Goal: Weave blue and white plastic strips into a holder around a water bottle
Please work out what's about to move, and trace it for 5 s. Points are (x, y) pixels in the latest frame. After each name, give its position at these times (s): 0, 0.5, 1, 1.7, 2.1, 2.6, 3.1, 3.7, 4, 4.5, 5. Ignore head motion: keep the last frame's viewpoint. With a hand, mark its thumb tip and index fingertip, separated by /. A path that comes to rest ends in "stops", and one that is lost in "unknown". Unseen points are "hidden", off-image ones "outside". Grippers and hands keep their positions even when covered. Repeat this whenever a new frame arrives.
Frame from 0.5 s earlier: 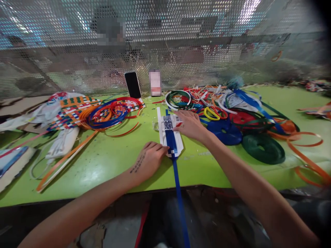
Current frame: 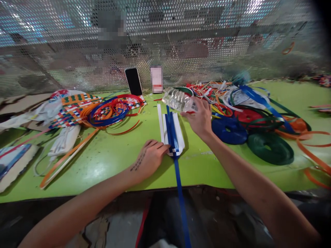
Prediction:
clear plastic water bottle: (181, 102) (171, 128) (171, 127) (173, 122) stops
blue and white woven strip piece: (173, 138) (173, 144) stops
left hand: (165, 150)/(170, 148) (166, 150)/(169, 149) (166, 150)/(170, 149) (165, 151)/(170, 149) (168, 150)/(170, 149) (171, 150)/(178, 142) (173, 153)/(177, 142) (175, 159)/(177, 140) (176, 160)/(177, 141) (174, 159)/(170, 149) (175, 159)/(169, 151)
right hand: (183, 111)/(190, 97) (173, 132)/(168, 117) (174, 133)/(169, 117) (179, 138)/(176, 135) (181, 144)/(178, 134) (181, 144)/(178, 138) (182, 145)/(178, 138) stops

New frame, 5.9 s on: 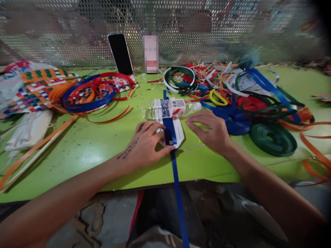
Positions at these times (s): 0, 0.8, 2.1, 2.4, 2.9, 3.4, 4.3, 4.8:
cut blue plastic strip: hidden hidden hidden hidden hidden (85, 93) (98, 76) (144, 96)
long blue plastic strip: (207, 105) (207, 94) (270, 71) (242, 80) (209, 97) (210, 94) (208, 99) hidden
left hand: (174, 147)/(164, 143) (149, 112)/(151, 111) (159, 116)/(162, 112) (161, 116)/(164, 113) (161, 118)/(164, 114) (113, 92)/(107, 96) (101, 84)/(103, 83) (121, 93)/(133, 84)
right hand: (188, 123)/(184, 123) (207, 96)/(204, 98) (296, 54)/(278, 35) (257, 59)/(248, 59) (222, 83)/(209, 71) (223, 85)/(219, 81) (208, 107)/(209, 95) (192, 96)/(199, 68)

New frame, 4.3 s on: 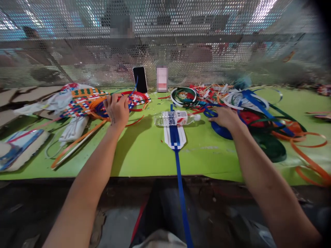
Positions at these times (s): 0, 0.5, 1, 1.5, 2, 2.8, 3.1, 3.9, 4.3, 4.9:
cut blue plastic strip: (127, 94) (159, 106) (180, 133) (195, 113) (219, 125) (202, 133) (209, 131) (196, 145) (188, 144) (176, 144)
left hand: (128, 99)/(129, 98) (145, 104)/(153, 99) (165, 124)/(167, 129) (172, 120)/(173, 116) (174, 119)/(174, 118) (178, 123)/(173, 129) (177, 124)/(173, 124) (182, 143)/(181, 141) (183, 144)/(182, 141) unknown
right hand: (209, 119)/(209, 109) (191, 108)/(195, 90) (183, 111)/(169, 129) (187, 107)/(182, 116) (193, 103)/(187, 110) (178, 118)/(176, 120) (179, 125)/(178, 124) (187, 141)/(189, 137) (188, 141)/(188, 137) (186, 136)/(187, 134)

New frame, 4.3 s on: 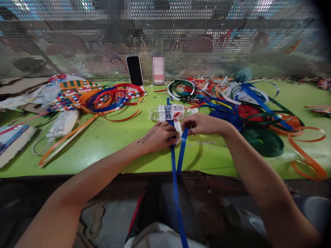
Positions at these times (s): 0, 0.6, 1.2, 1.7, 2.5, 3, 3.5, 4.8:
cut blue plastic strip: (184, 139) (172, 139) (168, 138) (166, 138) (160, 140) (160, 140) (161, 140) (186, 138)
right hand: (184, 136)/(185, 132) (182, 131)/(183, 129) (182, 128)/(179, 127) (181, 128)/(179, 128) (178, 127)/(180, 127) (179, 126)/(181, 127) (180, 128)/(182, 127) (179, 127)/(184, 125)

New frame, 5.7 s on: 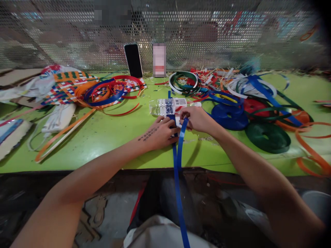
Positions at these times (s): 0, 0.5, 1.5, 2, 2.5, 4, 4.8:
cut blue plastic strip: (182, 134) (185, 134) (184, 135) (198, 128) (200, 119) (201, 106) (201, 107)
left hand: (179, 138)/(179, 132) (180, 137)/(180, 131) (180, 138)/(180, 131) (180, 138)/(180, 131) (180, 138)/(180, 132) (169, 122)/(168, 121) (169, 121)/(168, 118)
right hand: (181, 123)/(181, 121) (180, 122)/(184, 127) (184, 123)/(185, 122) (181, 116)/(188, 117) (242, 62)/(230, 69) (184, 126)/(185, 122) (168, 119)/(174, 124)

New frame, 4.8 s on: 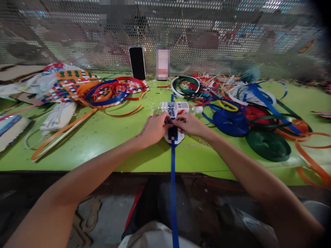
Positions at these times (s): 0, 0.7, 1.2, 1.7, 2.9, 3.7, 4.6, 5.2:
left hand: (170, 125)/(170, 121) (173, 132)/(169, 122) (173, 131)/(169, 122) (174, 130)/(169, 130) (173, 129)/(168, 129) (173, 129)/(167, 129) (165, 123)/(165, 123) (162, 123)/(163, 121)

